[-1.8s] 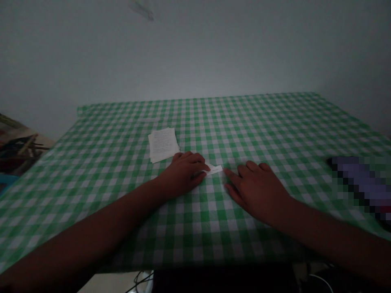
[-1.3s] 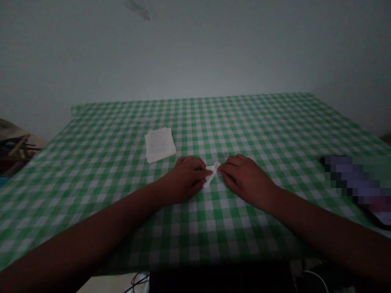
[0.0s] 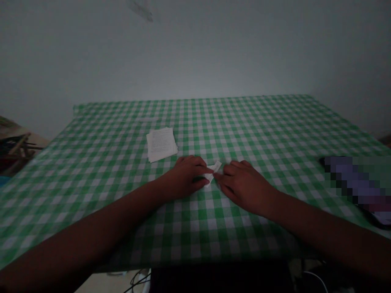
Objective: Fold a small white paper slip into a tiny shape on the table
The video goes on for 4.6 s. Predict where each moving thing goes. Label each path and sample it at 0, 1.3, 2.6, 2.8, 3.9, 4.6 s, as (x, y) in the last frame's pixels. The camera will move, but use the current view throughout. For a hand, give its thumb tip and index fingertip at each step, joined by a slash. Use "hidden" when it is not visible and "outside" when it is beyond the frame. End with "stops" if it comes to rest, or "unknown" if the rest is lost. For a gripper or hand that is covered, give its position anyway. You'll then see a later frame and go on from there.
small folded white paper slip: (212, 172) (213, 172) (215, 179) stops
left hand: (206, 182)/(214, 175) (206, 183)/(214, 174) (211, 192)/(217, 179) (211, 192)/(217, 179) (209, 190)/(218, 180) (207, 187)/(218, 180)
right hand: (220, 183)/(217, 181) (217, 190)/(216, 194) (222, 174)/(224, 170) (217, 182)/(220, 178) (227, 166)/(228, 165) (220, 180)/(224, 178)

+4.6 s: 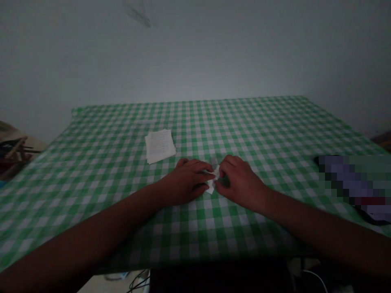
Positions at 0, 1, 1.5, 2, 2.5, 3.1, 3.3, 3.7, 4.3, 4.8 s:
left hand: (205, 188)/(216, 180) (209, 191)/(215, 176) (206, 189)/(217, 180) (204, 186)/(210, 173) (202, 186)/(209, 173) (203, 185)/(205, 182) (202, 184)/(205, 182) (202, 184)/(205, 179) (201, 178)/(205, 179) (202, 175)/(204, 176)
right hand: (218, 180)/(222, 178) (223, 169)/(228, 168) (217, 176)/(218, 169) (220, 182)/(222, 176) (220, 181)/(220, 176) (220, 179)/(219, 181) (219, 178)/(220, 179) (219, 178)/(218, 177) (217, 180)/(218, 182) (216, 177)/(216, 179)

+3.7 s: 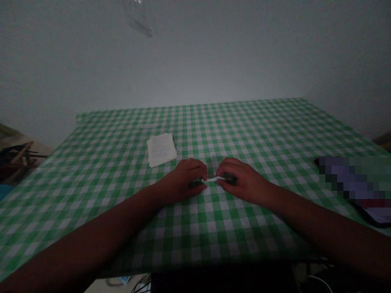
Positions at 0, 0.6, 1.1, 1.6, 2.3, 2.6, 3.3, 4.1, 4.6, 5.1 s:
left hand: (204, 188)/(206, 182) (202, 182)/(206, 183) (203, 179)/(206, 179) (205, 181)/(206, 178) (207, 178)/(208, 179) (206, 179)/(207, 179) (198, 177)/(203, 175) stops

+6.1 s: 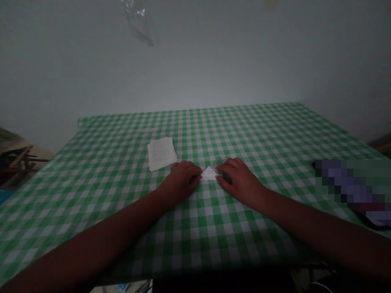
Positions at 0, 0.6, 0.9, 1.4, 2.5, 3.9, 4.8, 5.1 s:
small folded white paper slip: (210, 173) (213, 176) (213, 176) (214, 175) (214, 177) (214, 177) (215, 179) (216, 181)
left hand: (200, 177)/(202, 174) (201, 189)/(214, 182) (201, 189)/(215, 181) (201, 190)/(215, 182) (202, 191)/(218, 180) (202, 195)/(217, 184) (202, 197)/(217, 190) (202, 201)/(217, 194)
right hand: (218, 177)/(215, 171) (219, 179)/(223, 179) (220, 179)/(221, 179) (222, 177)/(219, 178) (226, 182)/(218, 184) (227, 181)/(216, 180) (230, 179)/(212, 171) (227, 180)/(216, 179)

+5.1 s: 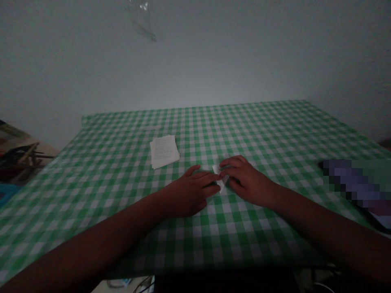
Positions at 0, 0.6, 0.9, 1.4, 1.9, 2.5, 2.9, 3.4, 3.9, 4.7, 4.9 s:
small folded white paper slip: (219, 180) (219, 180) (219, 181) (215, 179) (214, 179) (214, 186) stops
left hand: (204, 199)/(220, 192) (213, 195)/(216, 193) (212, 195)/(215, 194) (202, 191)/(214, 185) (205, 189)/(212, 186) (206, 191)/(214, 191) (206, 189)/(214, 186) (204, 181)/(207, 177) (205, 179)/(206, 182) stops
right hand: (229, 179)/(219, 177) (226, 177)/(218, 171) (225, 179)/(217, 173) (224, 182)/(215, 179) (226, 176)/(219, 173) (224, 183)/(221, 185) (226, 184)/(224, 185) (225, 183)/(229, 183) (225, 179)/(227, 181) (222, 184)/(221, 181) (223, 182)/(221, 180)

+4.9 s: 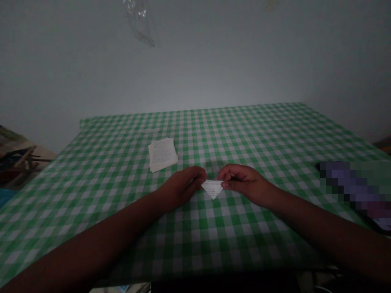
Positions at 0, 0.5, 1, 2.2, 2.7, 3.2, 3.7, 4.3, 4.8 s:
small folded white paper slip: (213, 188) (212, 183) (213, 182) (212, 185) (212, 186) (212, 188) (210, 192) (208, 194) (208, 191)
left hand: (202, 180)/(204, 183) (204, 184)/(212, 181) (211, 194)/(211, 190) (214, 192)/(209, 184) (213, 192)/(210, 182) (207, 188)/(211, 172) (203, 191)/(212, 182) (209, 190)/(213, 179) (207, 190)/(213, 178)
right hand: (221, 185)/(220, 183) (223, 179)/(216, 175) (223, 183)/(218, 185) (214, 188)/(210, 174) (214, 186)/(210, 175) (219, 184)/(212, 177) (221, 189)/(210, 188) (215, 204)/(207, 204) (217, 206)/(210, 203)

